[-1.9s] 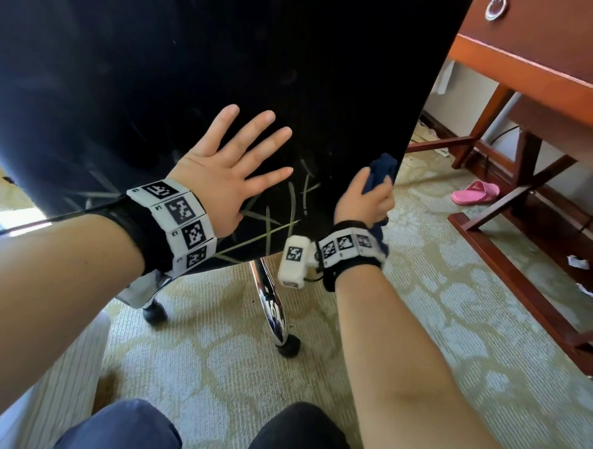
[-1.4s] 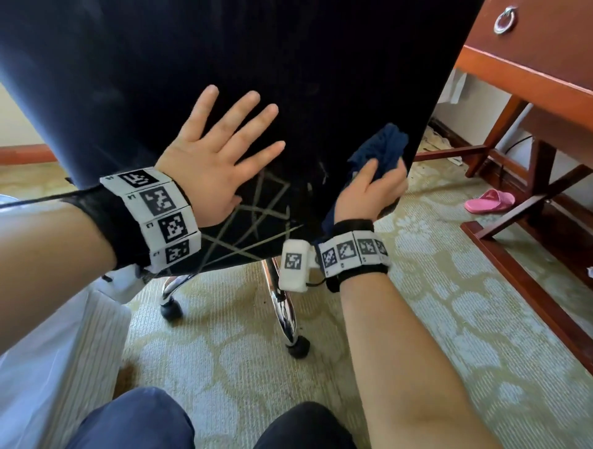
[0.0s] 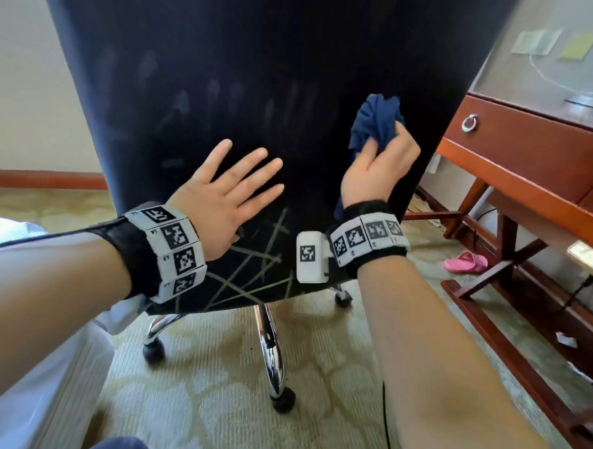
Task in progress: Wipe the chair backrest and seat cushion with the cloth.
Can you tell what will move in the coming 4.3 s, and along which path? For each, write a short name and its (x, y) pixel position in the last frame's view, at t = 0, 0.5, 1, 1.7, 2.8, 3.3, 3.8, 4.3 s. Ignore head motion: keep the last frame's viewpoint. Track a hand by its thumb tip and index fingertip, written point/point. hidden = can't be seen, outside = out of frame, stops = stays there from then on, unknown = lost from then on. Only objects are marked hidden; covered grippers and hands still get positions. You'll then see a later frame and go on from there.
dark blue cloth: (375, 122) (297, 182) (252, 212) (272, 196) (245, 248) (257, 206) (259, 213) (246, 226)
black swivel office chair: (278, 106) (275, 93) (268, 99) (294, 112) (291, 125) (285, 124) (285, 128) (282, 130)
left hand: (251, 228)/(277, 171) (182, 205)/(216, 136) (194, 227)/(194, 161) (188, 229)/(229, 190) (201, 226)/(233, 190) (202, 225)/(230, 190) (206, 225)/(233, 192) (202, 224)/(231, 181)
right hand: (370, 144)/(386, 128) (305, 199)/(310, 179) (252, 233)/(241, 213) (281, 212)/(288, 180) (244, 248)/(252, 235) (252, 201)/(268, 196) (251, 210)/(276, 200) (245, 251)/(256, 217)

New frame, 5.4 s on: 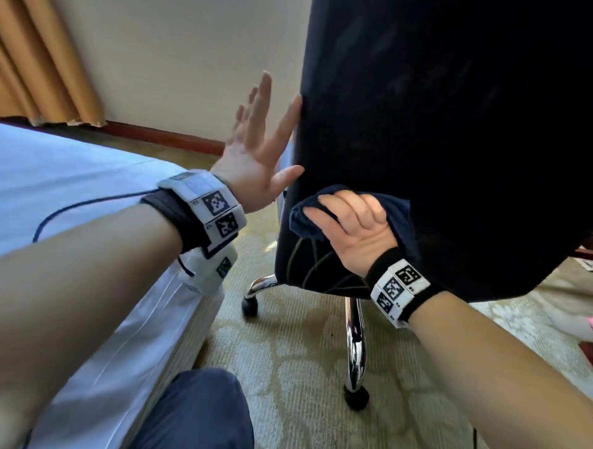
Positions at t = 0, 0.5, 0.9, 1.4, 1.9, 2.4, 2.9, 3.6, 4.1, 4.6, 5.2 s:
dark blue cloth: (357, 202) (333, 226) (311, 232) (360, 215) (330, 230) (372, 257) (368, 265) (389, 256) (348, 258) (353, 254) (361, 250)
black swivel office chair: (435, 111) (391, 114) (375, 112) (381, 106) (388, 114) (374, 126) (371, 130) (375, 149) (364, 171) (362, 180) (384, 174)
left hand: (300, 165)/(308, 99) (272, 168)/(267, 151) (271, 166)/(267, 154) (285, 191)/(306, 150) (299, 199)/(326, 161) (301, 202)/(320, 164) (295, 196)/(308, 152) (273, 250)/(295, 207) (289, 262)/(298, 210) (294, 265)/(308, 213) (275, 275)/(314, 233)
right hand: (332, 221)/(309, 203) (284, 249)/(266, 239) (267, 251)/(256, 246) (310, 238)/(297, 241) (288, 255)/(280, 256) (349, 300)/(350, 302) (341, 295)/(349, 298) (346, 265)/(327, 263) (346, 276)/(323, 264) (342, 269)/(322, 270) (360, 260)/(345, 261)

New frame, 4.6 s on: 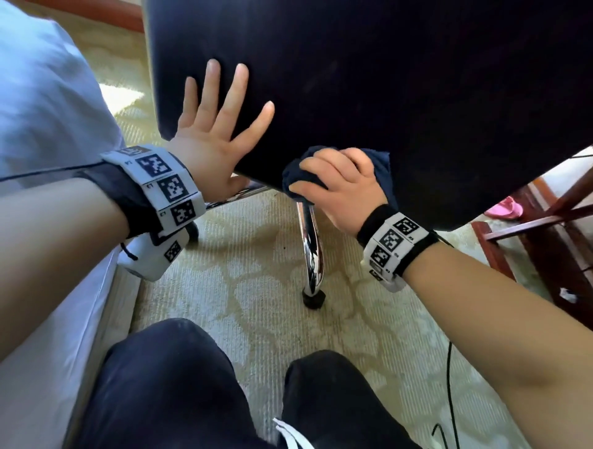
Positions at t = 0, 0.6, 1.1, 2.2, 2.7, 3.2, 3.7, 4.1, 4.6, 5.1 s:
dark blue cloth: (334, 162) (347, 156) (407, 130) (484, 173) (549, 143) hidden hidden hidden hidden hidden
black swivel office chair: (357, 46) (386, 39) (392, 9) outside outside outside outside hidden outside hidden
left hand: (255, 182)/(273, 103) (230, 197)/(283, 134) (237, 191)/(280, 117) (350, 146)/(439, 99) (335, 136)/(437, 81) outside outside outside outside outside
right hand: (319, 182)/(295, 185) (343, 169)/(328, 172) (410, 139)/(397, 135) (453, 195)/(478, 172) (521, 173)/(538, 143) outside unknown

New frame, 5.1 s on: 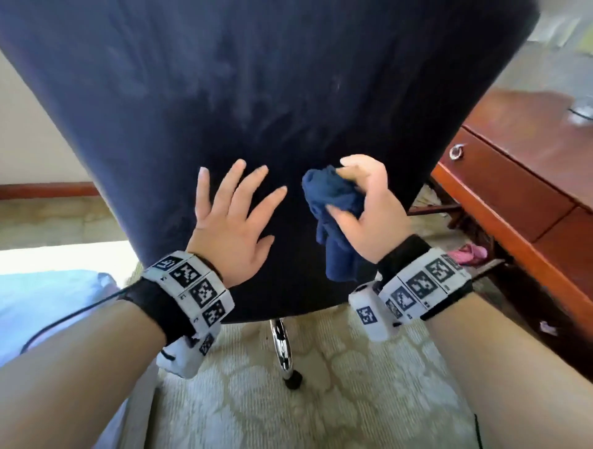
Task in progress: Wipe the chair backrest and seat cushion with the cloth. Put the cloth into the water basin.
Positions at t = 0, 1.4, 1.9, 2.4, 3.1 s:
dark blue cloth: (332, 208) hidden hidden outside hidden

